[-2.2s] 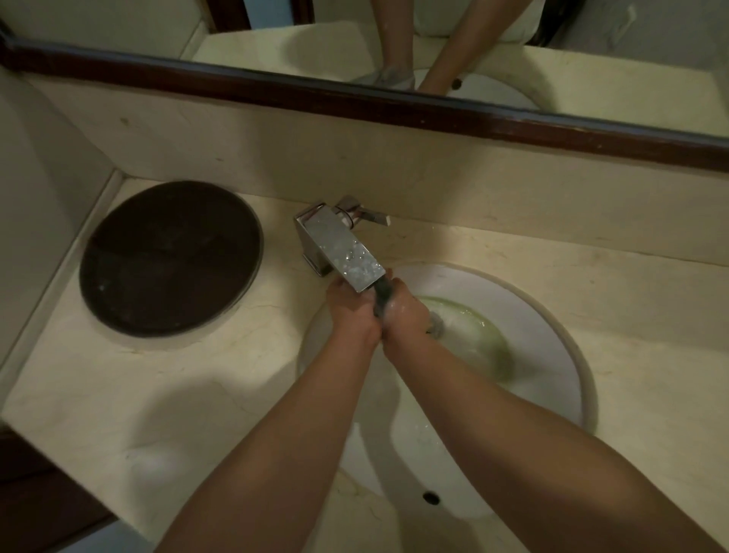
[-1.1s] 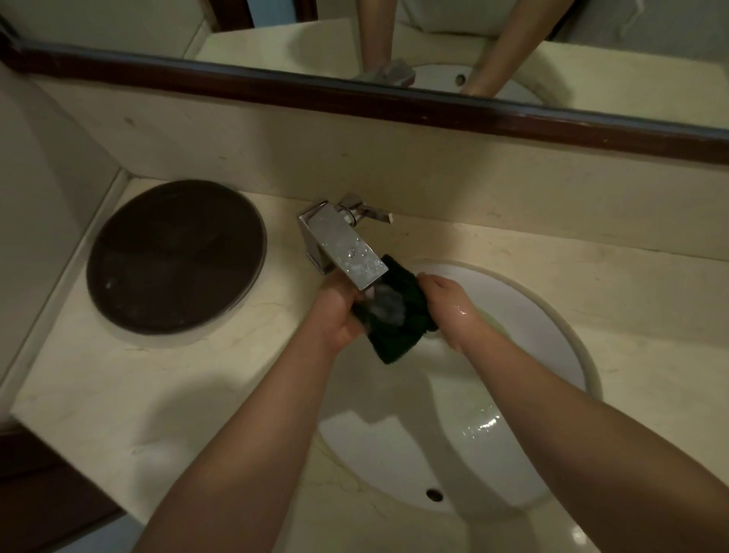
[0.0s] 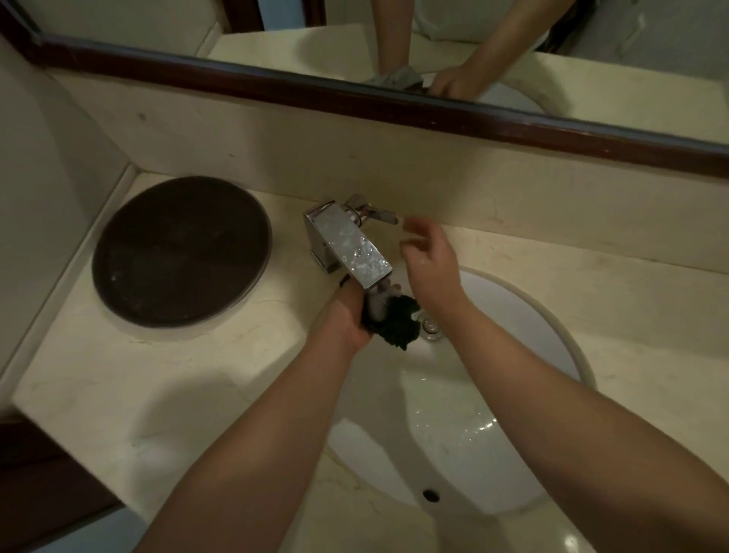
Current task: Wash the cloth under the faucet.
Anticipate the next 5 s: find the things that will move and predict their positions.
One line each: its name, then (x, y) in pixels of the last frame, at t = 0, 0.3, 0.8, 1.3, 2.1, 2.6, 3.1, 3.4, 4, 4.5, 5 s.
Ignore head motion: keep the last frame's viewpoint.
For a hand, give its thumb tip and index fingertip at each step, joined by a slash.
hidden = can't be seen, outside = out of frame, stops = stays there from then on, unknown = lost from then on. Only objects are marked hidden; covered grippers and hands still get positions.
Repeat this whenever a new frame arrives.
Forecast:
dark green cloth: (392, 318) (393, 311) (380, 328) (438, 379) (455, 348) (546, 374) (504, 353) (472, 369) (477, 344) (561, 454) (501, 351)
left hand: (378, 272)/(388, 282) (366, 260)/(385, 265) (378, 281)/(382, 284) (460, 338)/(467, 348) (473, 324)/(456, 318) (524, 378)/(512, 309) (473, 336)/(479, 319) (446, 372)/(445, 377) (462, 385)/(470, 314) (576, 358)/(575, 363) (472, 324)/(479, 323)
right hand: (406, 249)/(403, 225) (397, 222)/(390, 200) (420, 242)/(401, 238) (443, 339)/(372, 360) (454, 391)/(474, 395) (567, 402)/(498, 410) (486, 399)/(523, 405) (475, 381)/(490, 399) (491, 351)/(508, 386) outside/(569, 538) (492, 390)/(517, 395)

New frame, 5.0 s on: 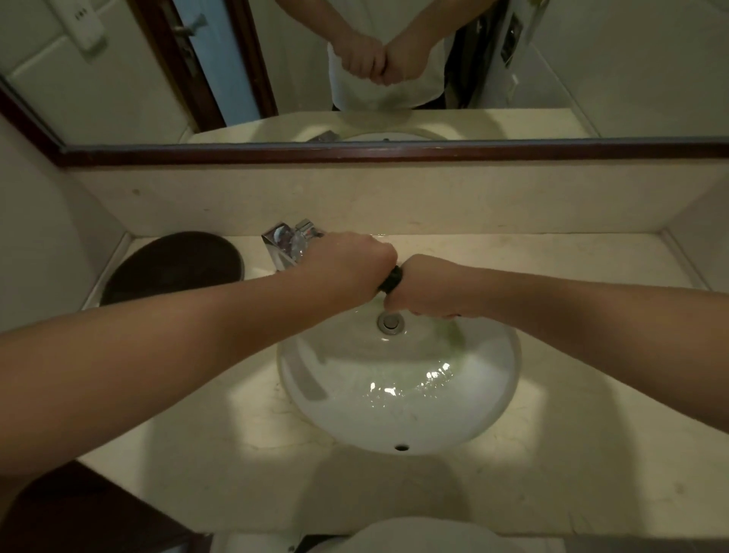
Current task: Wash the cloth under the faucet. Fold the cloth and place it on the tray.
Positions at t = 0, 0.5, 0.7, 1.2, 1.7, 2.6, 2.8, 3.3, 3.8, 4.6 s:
dark green cloth: (392, 279) (392, 293) (396, 294) (387, 313) (366, 316) (328, 332) (327, 302) (288, 373) (271, 360) (200, 351)
left hand: (371, 267)/(374, 264) (393, 324)/(388, 319) (404, 327)/(391, 317) (398, 341)/(381, 335) (356, 328)/(359, 307) (295, 304)/(306, 285) (267, 292)/(283, 280) (188, 289)/(205, 288) (255, 358)/(239, 335) (165, 295)/(206, 295)
right hand: (393, 309)/(407, 305) (390, 285)/(395, 282) (394, 289)/(401, 285) (379, 307)/(386, 310) (371, 334)/(378, 324) (334, 291)/(318, 298) (386, 266)/(363, 268) (343, 319)/(343, 317) (230, 290)/(225, 281) (219, 303)/(194, 314)

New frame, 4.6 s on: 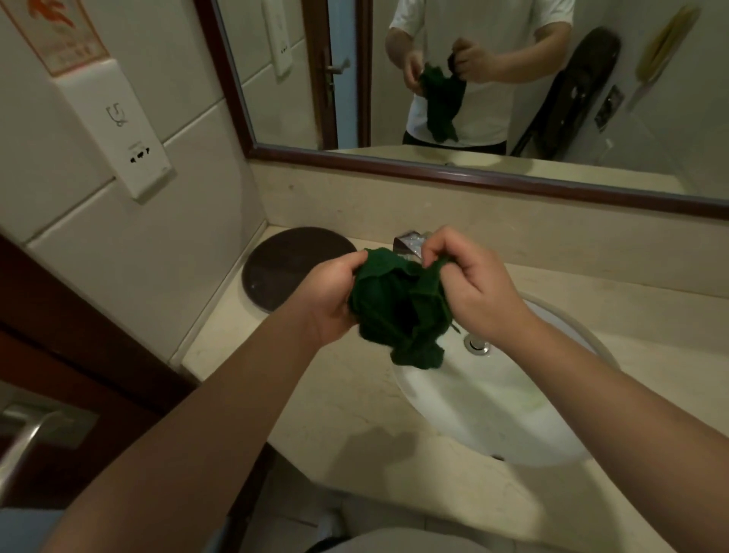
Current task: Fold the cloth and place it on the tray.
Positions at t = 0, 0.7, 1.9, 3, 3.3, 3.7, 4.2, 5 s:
dark green cloth: (401, 306) (388, 311) (380, 308) (368, 312) (397, 320) (374, 311) (381, 314) (331, 268)
left hand: (370, 259)/(396, 267) (360, 239)/(364, 270) (384, 260)/(384, 238) (371, 247)/(384, 214) (375, 249)/(382, 190) (359, 236)/(345, 170) (359, 317)/(354, 320) (247, 212)/(256, 213)
right hand: (444, 266)/(427, 270) (398, 247)/(400, 282) (401, 261)/(395, 256) (382, 255)/(391, 248) (383, 249)/(393, 234) (383, 239)/(383, 225) (378, 233)/(378, 230) (409, 214)/(406, 208)

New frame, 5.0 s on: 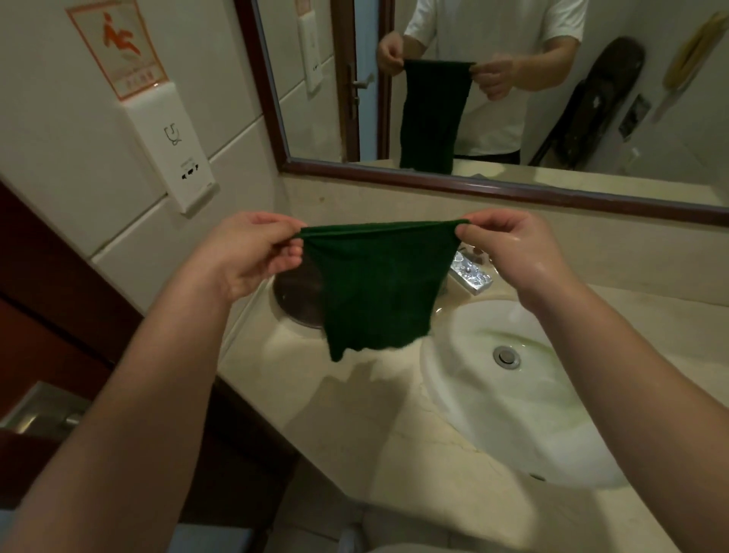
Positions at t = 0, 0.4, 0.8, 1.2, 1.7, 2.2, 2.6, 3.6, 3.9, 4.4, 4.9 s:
dark green cloth: (379, 283) (387, 281) (369, 263) (363, 383) (358, 383) (363, 408) (369, 419) (373, 415) (374, 416) (373, 415) (370, 400)
left hand: (297, 228)/(306, 229) (302, 233)/(306, 224) (291, 216)/(296, 207) (300, 431)/(308, 419) (301, 367)/(309, 360) (314, 480)/(335, 470) (338, 337)/(345, 332) (321, 345)/(320, 352) (321, 336)/(315, 336) (337, 512)/(337, 494) (345, 505)/(347, 480)
right hand: (458, 229)/(455, 224) (454, 221)/(453, 217) (440, 215)/(438, 212) (435, 413)/(428, 408) (401, 349)/(400, 351) (431, 460)/(419, 461) (382, 351)/(389, 361) (400, 341)/(405, 346) (398, 335)/(410, 339) (428, 490)/(422, 471) (408, 438)/(410, 429)

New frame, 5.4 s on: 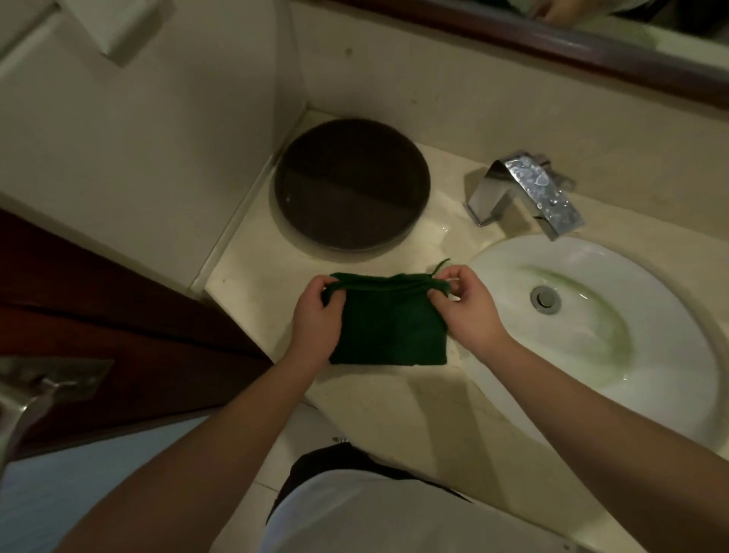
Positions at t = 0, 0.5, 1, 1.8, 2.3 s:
dark green cloth: (387, 320) (383, 312) (385, 313) (382, 278) (381, 200)
left hand: (340, 286)/(346, 283) (353, 374)/(351, 349) (337, 309)/(345, 305) (356, 288)/(353, 279) (360, 209)/(343, 199)
right hand: (430, 292)/(435, 281) (423, 380)/(422, 348) (428, 309)/(425, 307) (412, 262)/(414, 247) (404, 172)/(399, 153)

